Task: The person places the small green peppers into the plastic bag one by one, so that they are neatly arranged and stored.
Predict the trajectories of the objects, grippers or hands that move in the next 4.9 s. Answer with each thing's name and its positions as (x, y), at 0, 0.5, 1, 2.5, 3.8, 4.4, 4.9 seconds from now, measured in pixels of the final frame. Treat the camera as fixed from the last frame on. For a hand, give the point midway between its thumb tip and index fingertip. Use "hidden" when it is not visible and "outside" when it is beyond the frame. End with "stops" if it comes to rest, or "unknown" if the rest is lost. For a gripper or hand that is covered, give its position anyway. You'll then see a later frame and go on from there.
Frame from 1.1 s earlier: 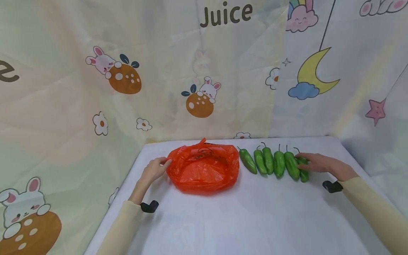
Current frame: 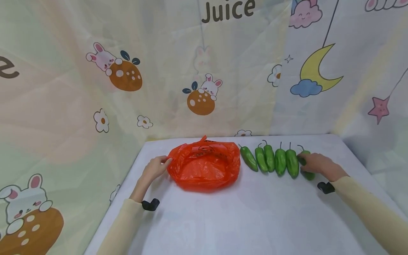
small green pepper: (307, 165) (309, 164) (309, 161) (298, 150) (273, 139) (251, 136) (230, 140)
right hand: (305, 163) (308, 162) (306, 159) (294, 147) (267, 139) (246, 138) (224, 142)

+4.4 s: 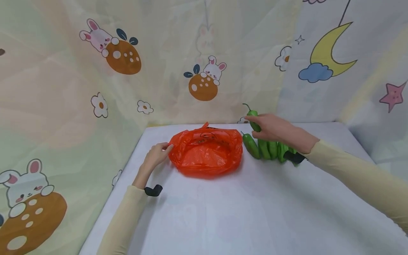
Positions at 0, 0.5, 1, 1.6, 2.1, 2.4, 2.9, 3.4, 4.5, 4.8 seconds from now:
small green pepper: (256, 125) (233, 129) (215, 130) (207, 151) stops
right hand: (250, 127) (227, 131) (207, 131) (200, 148) (201, 150) (202, 153) (204, 158) (201, 156) (205, 143) (218, 140)

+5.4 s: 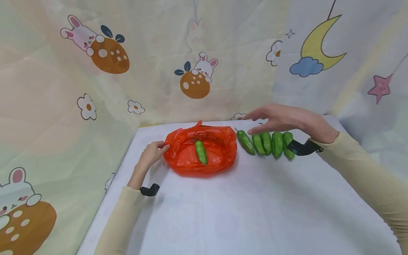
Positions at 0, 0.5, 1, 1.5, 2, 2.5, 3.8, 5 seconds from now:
small green pepper: (289, 145) (289, 145) (289, 145) (289, 145) (291, 145) (294, 144) (298, 142) (278, 130)
right hand: (247, 129) (270, 129) (284, 136) (288, 142) (287, 142) (289, 142) (295, 137) (271, 127)

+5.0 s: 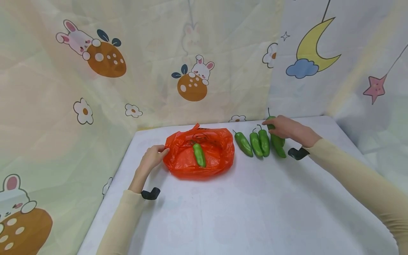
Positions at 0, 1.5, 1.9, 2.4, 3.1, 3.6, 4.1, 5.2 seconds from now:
small green pepper: (275, 131) (227, 131) (202, 139) (205, 151) (211, 154) stops
right hand: (268, 129) (218, 131) (193, 139) (199, 150) (208, 156) (209, 158) (206, 155) (194, 142)

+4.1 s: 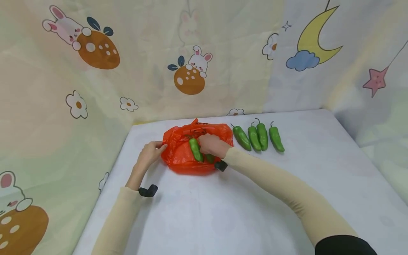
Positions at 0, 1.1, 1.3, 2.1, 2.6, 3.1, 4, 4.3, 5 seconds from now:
right hand: (204, 150) (192, 138) (194, 136) (221, 125) (246, 122) (267, 128) (272, 137) (273, 139) (276, 137)

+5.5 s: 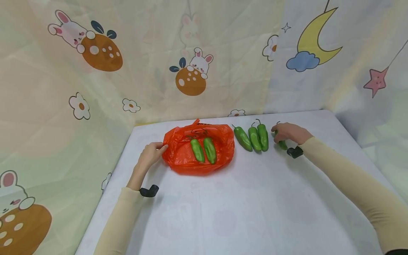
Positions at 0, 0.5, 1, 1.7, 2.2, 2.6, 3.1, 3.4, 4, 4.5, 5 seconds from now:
small green pepper: (280, 138) (281, 136) (280, 134) (265, 134) (252, 134) (243, 134) (223, 136) (210, 139) (203, 149) stops
right hand: (278, 136) (279, 134) (276, 132) (260, 133) (246, 133) (237, 135) (215, 137) (202, 142) (196, 151) (196, 149) (196, 148)

